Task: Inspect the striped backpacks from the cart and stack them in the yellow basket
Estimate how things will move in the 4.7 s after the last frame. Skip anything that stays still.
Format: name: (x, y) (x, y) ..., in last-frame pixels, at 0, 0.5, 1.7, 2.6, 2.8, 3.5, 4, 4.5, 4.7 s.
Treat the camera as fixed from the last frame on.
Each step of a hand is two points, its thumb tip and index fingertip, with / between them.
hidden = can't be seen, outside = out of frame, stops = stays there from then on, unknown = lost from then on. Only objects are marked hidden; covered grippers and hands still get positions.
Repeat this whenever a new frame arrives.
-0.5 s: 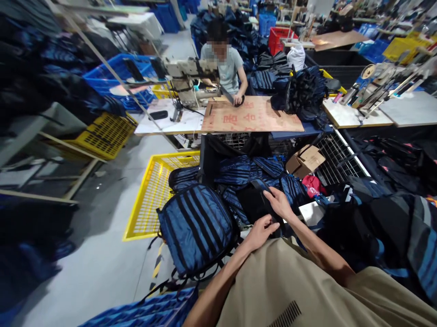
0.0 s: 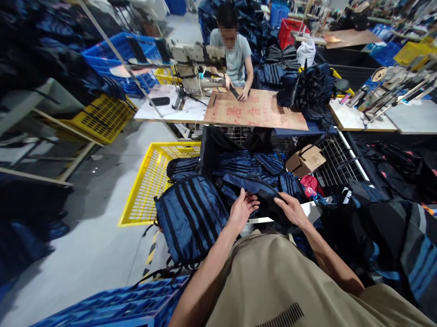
blue backpack with black stripes: (263, 198) (271, 190) (252, 196) (254, 197) (260, 188) (253, 187) (276, 193) (269, 208) (266, 209)
left hand: (244, 188)/(252, 194) (278, 232)/(275, 221) (240, 176)/(239, 182) (253, 173)/(250, 180) (247, 185)/(242, 180) (239, 174)/(242, 173) (300, 213)/(297, 194) (244, 195)/(245, 197) (229, 184)/(233, 181)
right hand: (275, 199)/(270, 198) (283, 164)/(283, 171) (255, 190)/(262, 200) (254, 196)/(253, 184) (276, 180)/(273, 177) (270, 201)/(264, 188) (293, 185)/(282, 172) (290, 216)/(292, 211) (289, 212)/(290, 207)

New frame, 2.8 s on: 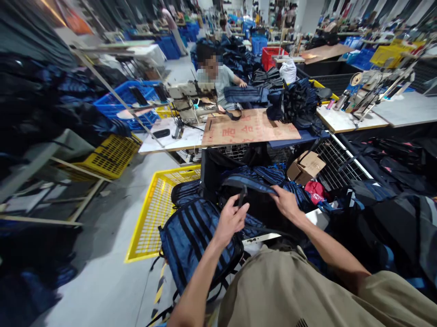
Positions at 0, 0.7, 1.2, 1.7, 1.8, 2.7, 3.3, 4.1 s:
blue backpack with black stripes: (258, 204) (250, 205) (273, 210) (266, 227) (261, 230) (274, 223) (270, 213) (263, 232)
left hand: (243, 204)/(239, 198) (233, 194)/(237, 192) (296, 225)/(292, 206) (242, 214)/(243, 216) (227, 205)/(230, 201) (260, 208)/(255, 204) (210, 216)/(212, 215) (238, 228)/(232, 226)
right hand: (273, 193)/(271, 190) (269, 216)/(261, 203) (286, 198)/(275, 185) (289, 230)/(292, 223) (287, 226)/(289, 220) (295, 195)/(283, 191) unknown

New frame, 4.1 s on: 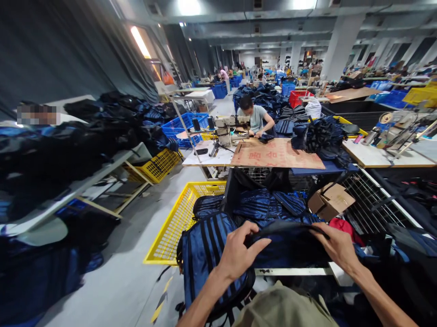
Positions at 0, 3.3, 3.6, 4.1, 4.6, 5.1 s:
blue backpack with black stripes: (288, 245) (213, 255) stops
blue backpack with black stripes: hidden (295, 210) (298, 226) (284, 222) (275, 225) (294, 216)
left hand: (265, 238)/(258, 236) (267, 226)/(268, 227) (272, 207)/(284, 214) (288, 213)/(286, 218) (262, 194)/(258, 201) (289, 222)/(286, 220)
right hand: (314, 230)/(310, 228) (311, 226)/(315, 226) (324, 243)/(330, 250) (314, 241)/(309, 243) (295, 247)/(293, 255) (308, 217)/(305, 214)

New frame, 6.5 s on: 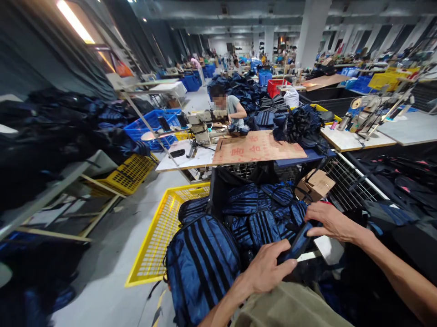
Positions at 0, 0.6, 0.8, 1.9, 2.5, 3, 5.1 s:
blue backpack with black stripes: (297, 245) (280, 232) (291, 224) (314, 227) (289, 240) (287, 241) hidden
left hand: (295, 263)/(287, 266) (241, 231)/(246, 226) (255, 233)/(260, 222) (250, 251)/(250, 249) (260, 241)/(270, 235) (243, 238)/(237, 240) unknown
right hand: (307, 236)/(305, 227) (298, 228)/(302, 230) (309, 211)/(312, 211) unknown

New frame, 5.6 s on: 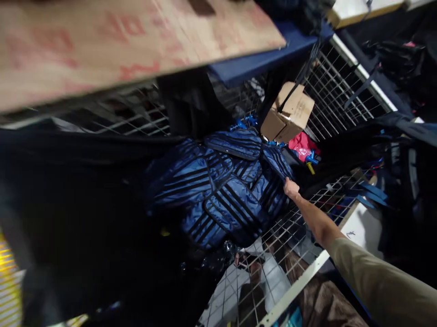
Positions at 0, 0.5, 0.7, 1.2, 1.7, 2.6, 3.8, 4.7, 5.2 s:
blue backpack with black stripes: (275, 178) (262, 219) outside hidden hidden hidden hidden hidden hidden

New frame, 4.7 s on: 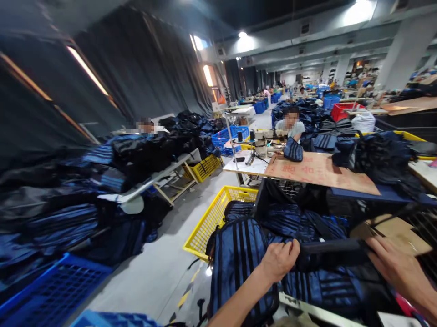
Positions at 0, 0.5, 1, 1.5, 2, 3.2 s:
blue backpack with black stripes: (331, 263) (338, 285) (383, 299) (348, 277) (330, 284) (240, 253)
left hand: (288, 248)/(297, 241) (327, 264)/(327, 259) (295, 286)/(293, 278) (292, 244)/(303, 242) (287, 237)/(288, 233) (218, 211)/(215, 206)
right hand: (372, 250)/(370, 250) (358, 273)/(338, 254) outside (398, 291)/(388, 277) (359, 274)/(356, 273) (266, 223)/(267, 231)

